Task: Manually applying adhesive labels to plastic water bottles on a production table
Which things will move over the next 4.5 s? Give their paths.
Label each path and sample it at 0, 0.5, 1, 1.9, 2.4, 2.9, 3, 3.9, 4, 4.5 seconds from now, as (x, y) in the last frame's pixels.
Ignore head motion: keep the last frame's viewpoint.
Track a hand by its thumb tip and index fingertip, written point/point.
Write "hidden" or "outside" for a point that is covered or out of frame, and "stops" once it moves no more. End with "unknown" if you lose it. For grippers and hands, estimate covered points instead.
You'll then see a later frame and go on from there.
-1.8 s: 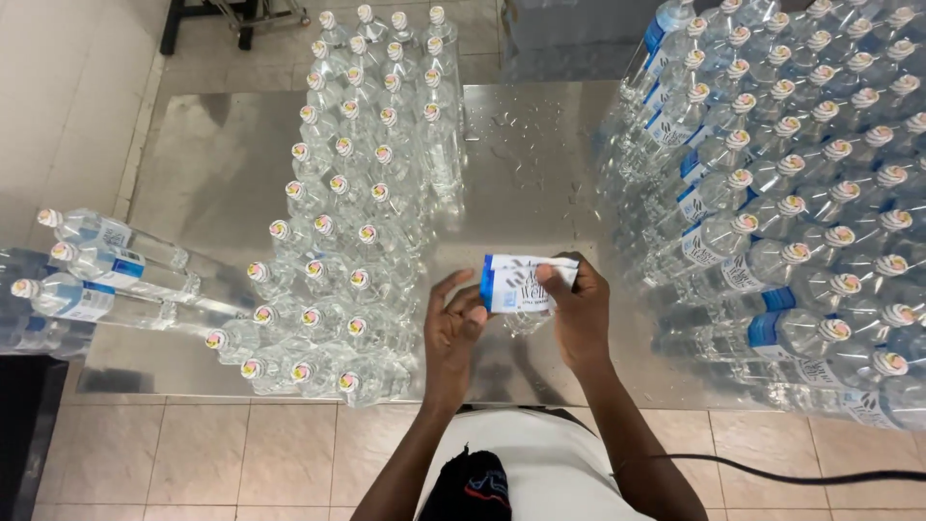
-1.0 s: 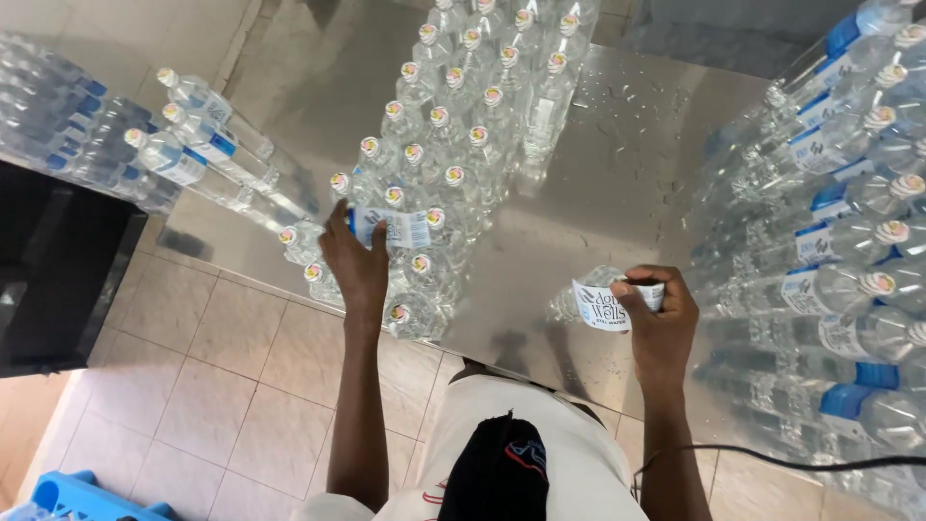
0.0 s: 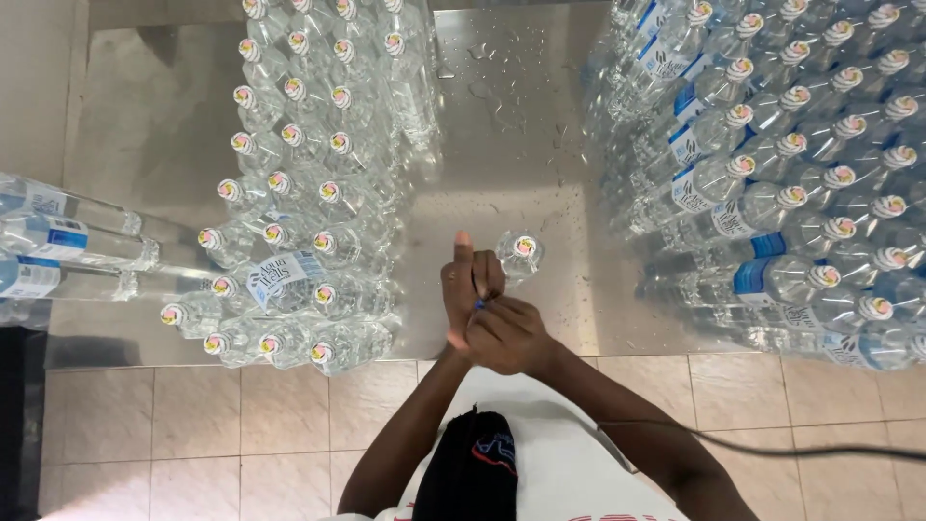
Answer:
blue and white sleeve label: (482, 305) (527, 302) (527, 297) (523, 275) (524, 248) (528, 254) (528, 254) hidden hidden hidden
left hand: (485, 251)/(506, 301) (532, 292)/(525, 269) (535, 286)/(518, 273) (496, 263)/(497, 253) (514, 225)/(517, 219) (514, 221)/(522, 218) (509, 225)/(519, 216) (492, 257)/(499, 228) (488, 257)/(498, 231) (488, 256)/(491, 248)
right hand: (455, 341)/(475, 340) (529, 234)/(538, 249) (525, 301)/(544, 278) (561, 269)/(558, 257) (545, 267)/(551, 247) (534, 268)/(547, 264) (533, 267)/(547, 263) (549, 254)/(542, 233) (548, 255)/(541, 234) (547, 264)/(545, 243)

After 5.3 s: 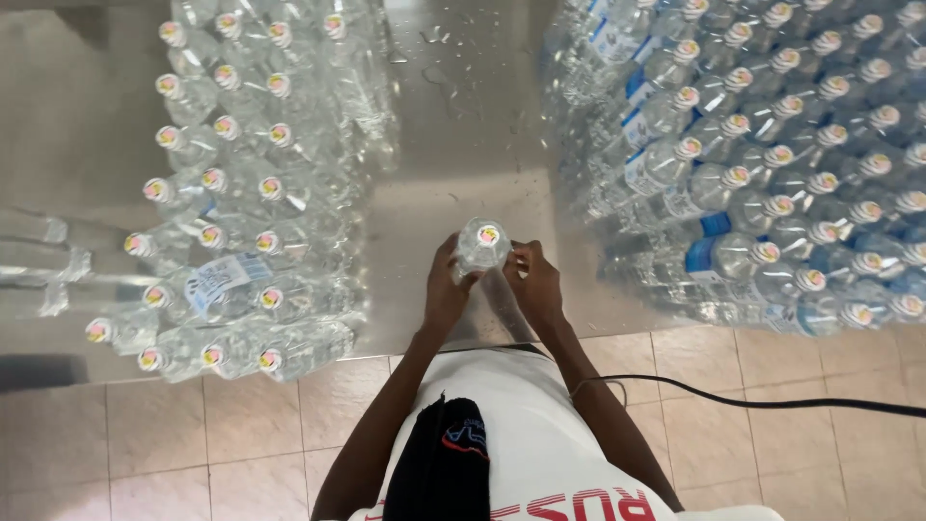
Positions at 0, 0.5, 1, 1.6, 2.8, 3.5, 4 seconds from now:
blue and white sleeve label: hidden (633, 235) (621, 239) (616, 248) (685, 244) hidden hidden
clear plastic water bottle: (483, 247) (620, 239) (613, 238) (609, 249) (678, 247) hidden hidden
clear plastic water bottle: (359, 87) (359, 87) (359, 87) (359, 87) (359, 87) (353, 84) (506, 229)
left hand: (480, 270)/(455, 234) (523, 297)/(516, 267) (555, 260)/(572, 210) (563, 273)/(575, 223) (434, 346)/(437, 317) (136, 435)/(134, 416) (178, 324)/(188, 307)
right hand: (510, 261)/(518, 255) (646, 263)/(655, 261) (617, 266)/(630, 262) (601, 274)/(611, 262) (625, 268)/(631, 253) (354, 119)/(389, 70) (368, 151)/(404, 98)

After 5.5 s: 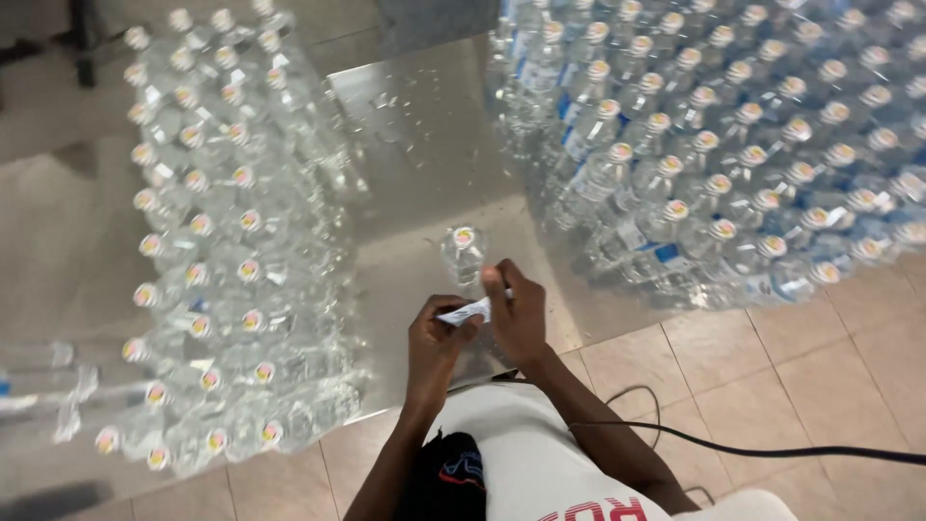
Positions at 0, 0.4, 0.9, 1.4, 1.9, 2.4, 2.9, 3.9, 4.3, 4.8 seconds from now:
blue and white sleeve label: (466, 311) (477, 319) (491, 329) (496, 323) (498, 321) (497, 325) (496, 328) (493, 311) (493, 309) (485, 305)
left hand: (483, 315)/(471, 306) (409, 284)/(431, 333) (456, 277)/(486, 306) (512, 313)/(494, 303) (503, 312)/(499, 298) (461, 294)/(472, 299) (484, 288)/(484, 269) (501, 300)/(495, 295) (454, 294)/(463, 289) (473, 302)/(466, 284)
right hand: (488, 270)/(490, 294) (422, 365)/(443, 362) (487, 276)/(508, 303) (502, 264)/(500, 268) (511, 261)/(507, 287) (461, 305)/(478, 326) (491, 274)/(513, 303) (513, 293)/(516, 283) (514, 295)/(514, 285) (507, 297)/(502, 269)

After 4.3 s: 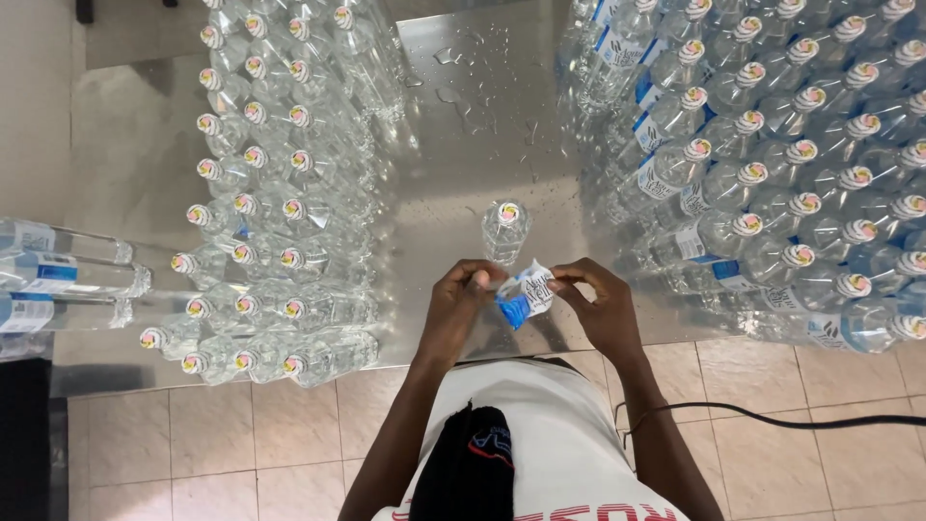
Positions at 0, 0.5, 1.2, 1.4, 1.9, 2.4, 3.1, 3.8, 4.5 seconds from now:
blue and white sleeve label: (525, 294) (518, 288) (521, 252) (508, 214) (511, 221) (502, 221) (494, 231) (488, 240) hidden
clear plastic water bottle: (505, 232) (505, 232) (505, 232) (505, 232) (505, 232) (506, 225) (506, 228) (509, 233) (514, 251)
left hand: (488, 272)/(499, 268) (506, 283)/(502, 262) (494, 240)/(490, 208) (504, 195)/(501, 179) (504, 190)/(509, 185) (492, 219)/(488, 183) (485, 234)/(485, 199) (486, 252)/(482, 230) (533, 276)/(494, 238)
right hand: (550, 284)/(552, 273) (542, 285)/(542, 255) (546, 249)/(550, 232) (535, 223)/(537, 211) (531, 197)/(530, 183) (523, 210)/(521, 186) (514, 231)/(524, 201) (541, 225)/(535, 203) (546, 261)/(553, 257)

